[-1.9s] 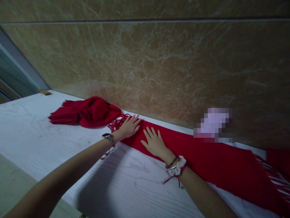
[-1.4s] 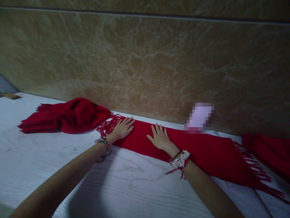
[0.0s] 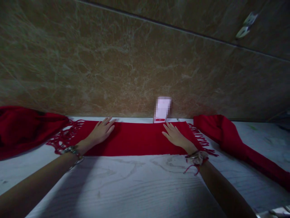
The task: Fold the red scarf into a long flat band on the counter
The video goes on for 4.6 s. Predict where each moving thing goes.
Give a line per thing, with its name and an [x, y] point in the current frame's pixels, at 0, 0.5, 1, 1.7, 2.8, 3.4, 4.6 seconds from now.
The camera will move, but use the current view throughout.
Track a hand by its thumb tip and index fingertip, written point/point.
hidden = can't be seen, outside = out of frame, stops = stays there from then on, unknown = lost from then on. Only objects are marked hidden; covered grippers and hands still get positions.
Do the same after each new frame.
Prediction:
red fringed scarf: [134, 139] [134, 139] [134, 139] [134, 139] [134, 139] [161, 133] [181, 135]
left hand: [110, 128]/[114, 121] [115, 130]/[117, 123] [104, 132]/[105, 124] [108, 131]/[110, 124] [126, 124]/[122, 125] [164, 103]/[167, 101] [165, 145]/[174, 140]
right hand: [163, 132]/[164, 125] [176, 129]/[177, 122] [172, 132]/[173, 126] [139, 150]/[136, 138] [126, 151]/[124, 152] [191, 138]/[177, 131] [200, 145]/[189, 139]

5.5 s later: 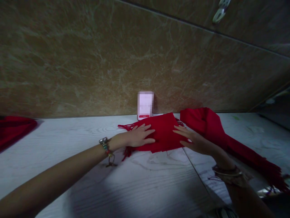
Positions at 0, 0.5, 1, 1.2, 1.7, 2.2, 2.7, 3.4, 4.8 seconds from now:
red fringed scarf: [158, 133] [158, 136] [155, 137] [149, 140] [115, 143] [103, 143] [102, 146] [102, 146] [104, 144]
left hand: [151, 142]/[155, 131] [156, 134]/[156, 124] [148, 138]/[150, 128] [140, 141]/[144, 130] [92, 139]/[97, 129] [75, 128]/[79, 122] [58, 135]/[65, 133] [57, 142]/[64, 141] [49, 152]/[61, 150]
right hand: [181, 138]/[171, 130] [166, 121]/[164, 116] [165, 123]/[165, 116] [160, 125]/[162, 118] [129, 129]/[129, 119] [112, 127]/[114, 121] stops

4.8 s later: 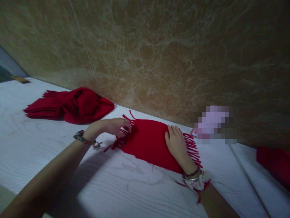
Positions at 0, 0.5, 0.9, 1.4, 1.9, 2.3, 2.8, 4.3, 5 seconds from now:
red fringed scarf: [150, 142] [150, 143] [150, 143] [150, 143] [150, 143] [150, 143] [150, 143] [150, 143] [144, 143]
left hand: [120, 133]/[126, 134] [111, 127]/[115, 127] unknown

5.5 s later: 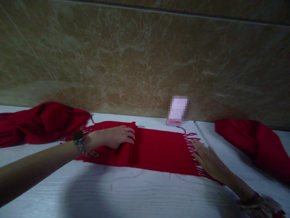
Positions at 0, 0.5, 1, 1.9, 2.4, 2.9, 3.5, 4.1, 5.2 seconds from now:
left hand: [121, 141]/[133, 147] [120, 142]/[131, 144] [135, 141]/[143, 138] [143, 143]/[147, 133] [144, 143]/[147, 133] [143, 143]/[147, 133] [127, 136]/[136, 128] [124, 136]/[136, 129] [122, 138]/[135, 134]
right hand: [194, 154]/[190, 143] [180, 140]/[176, 133] [173, 143]/[173, 132] [174, 137]/[175, 130] [164, 148]/[164, 134] [185, 148]/[184, 137] [153, 146]/[153, 133] [159, 148]/[159, 135] [175, 157]/[172, 141]

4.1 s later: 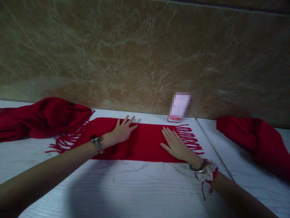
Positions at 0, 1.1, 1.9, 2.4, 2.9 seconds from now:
red fringed scarf: [132, 141] [135, 147] [143, 150] [142, 149] hidden
left hand: [125, 132]/[137, 125] [124, 133]/[137, 130] [119, 129]/[118, 123] [112, 131]/[118, 122] unknown
right hand: [160, 144]/[161, 131] [176, 152]/[174, 138] [180, 153]/[178, 139] stops

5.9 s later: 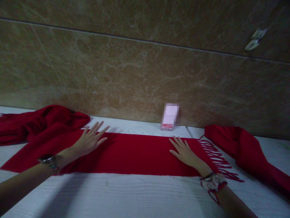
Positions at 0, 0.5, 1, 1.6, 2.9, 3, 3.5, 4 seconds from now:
left hand: [106, 138]/[109, 128] [119, 144]/[123, 136] [113, 142]/[118, 135] [127, 149]/[133, 141] [102, 137]/[103, 130] [100, 139]/[101, 133] [95, 139]/[100, 132] [129, 141]/[132, 133]
right hand: [169, 150]/[169, 140] [177, 146]/[175, 138] [193, 145]/[190, 139] [167, 149]/[166, 138] [155, 155]/[152, 140] [144, 155]/[141, 140] [166, 153]/[162, 143] [167, 144]/[162, 137]

